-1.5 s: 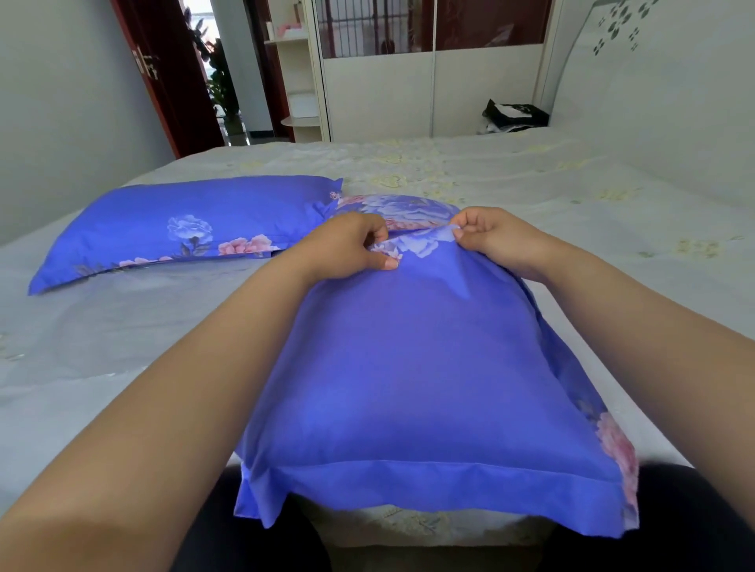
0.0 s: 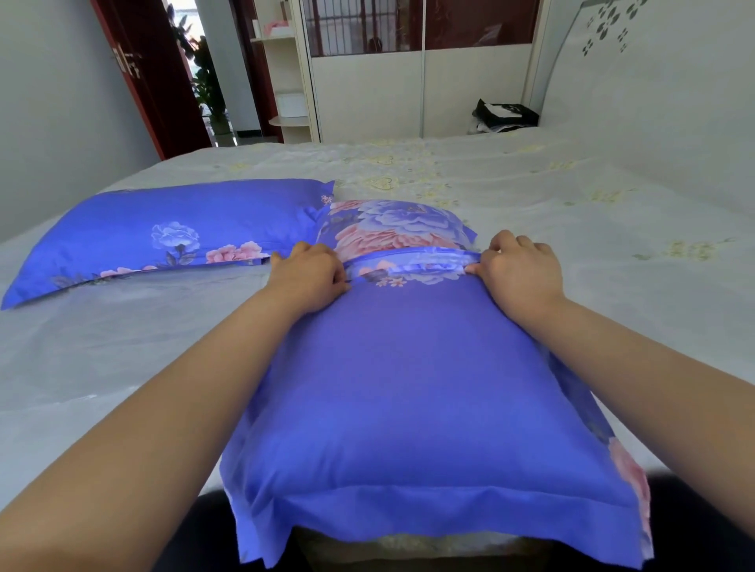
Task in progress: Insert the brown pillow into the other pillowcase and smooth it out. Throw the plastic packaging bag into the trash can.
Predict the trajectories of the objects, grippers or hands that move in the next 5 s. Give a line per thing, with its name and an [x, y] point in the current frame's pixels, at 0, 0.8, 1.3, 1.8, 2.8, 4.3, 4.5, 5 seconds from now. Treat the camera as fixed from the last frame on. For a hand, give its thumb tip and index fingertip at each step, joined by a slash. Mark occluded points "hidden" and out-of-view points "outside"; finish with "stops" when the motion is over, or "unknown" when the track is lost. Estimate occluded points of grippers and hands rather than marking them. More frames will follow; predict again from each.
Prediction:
blue pillow with large floral print: [419, 348] [413, 344] [415, 344] [419, 348] [414, 346] [406, 233] [417, 230] [417, 230]
clear plastic packaging bag: [130, 336] [130, 336] [130, 336] [130, 336] [130, 336] [130, 336] [130, 336] [270, 377]
left hand: [342, 284]/[333, 290] [299, 299]/[302, 298] [284, 301]/[291, 296] [371, 265]/[352, 256] [275, 366]/[285, 358] [301, 329]/[287, 301] [237, 366]/[231, 324] [189, 470]/[221, 447]
right hand: [473, 265]/[493, 259] [502, 271]/[512, 262] [532, 286]/[520, 286] [429, 265]/[437, 243] [536, 344]/[505, 313] [362, 278]/[365, 243] [362, 307]/[367, 264] [290, 320]/[294, 307]

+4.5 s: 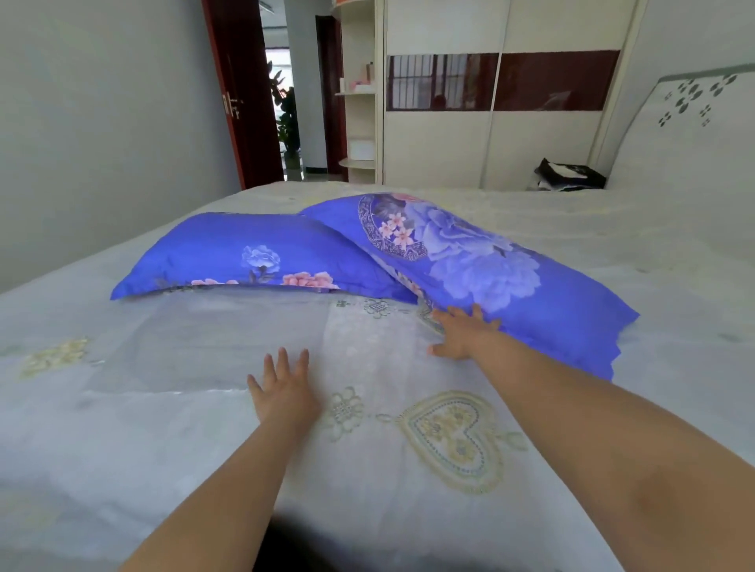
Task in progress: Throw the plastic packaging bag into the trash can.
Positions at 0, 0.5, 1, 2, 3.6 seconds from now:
clear plastic packaging bag: [215, 342] [332, 405] [329, 455] [305, 479] outside
left hand: [304, 388]/[304, 347] [258, 483]/[289, 466] [208, 419]/[225, 405] [206, 487]/[211, 430] outside
right hand: [428, 350]/[435, 309] [361, 353]/[364, 340] [403, 402]/[404, 399] [382, 446]/[373, 442] outside

